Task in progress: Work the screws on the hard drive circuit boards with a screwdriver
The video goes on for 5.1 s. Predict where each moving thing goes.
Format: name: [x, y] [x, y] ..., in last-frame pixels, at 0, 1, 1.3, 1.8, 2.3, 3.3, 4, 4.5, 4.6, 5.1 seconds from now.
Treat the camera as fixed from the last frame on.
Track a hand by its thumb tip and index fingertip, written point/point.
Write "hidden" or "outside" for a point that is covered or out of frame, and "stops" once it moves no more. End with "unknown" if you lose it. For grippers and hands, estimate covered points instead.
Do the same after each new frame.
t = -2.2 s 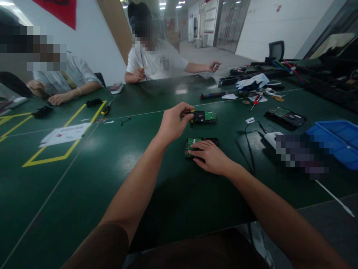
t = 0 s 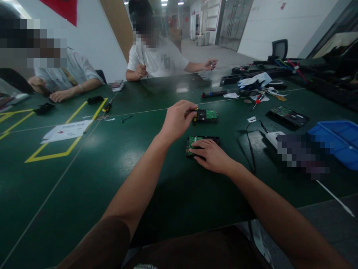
left hand: [194, 113]/[198, 110] [194, 114]/[192, 108] [192, 113]/[193, 107] [192, 113]/[193, 108] [190, 113]/[189, 107] [192, 113]/[188, 108] [192, 112]/[195, 106] [188, 111]/[193, 106] stops

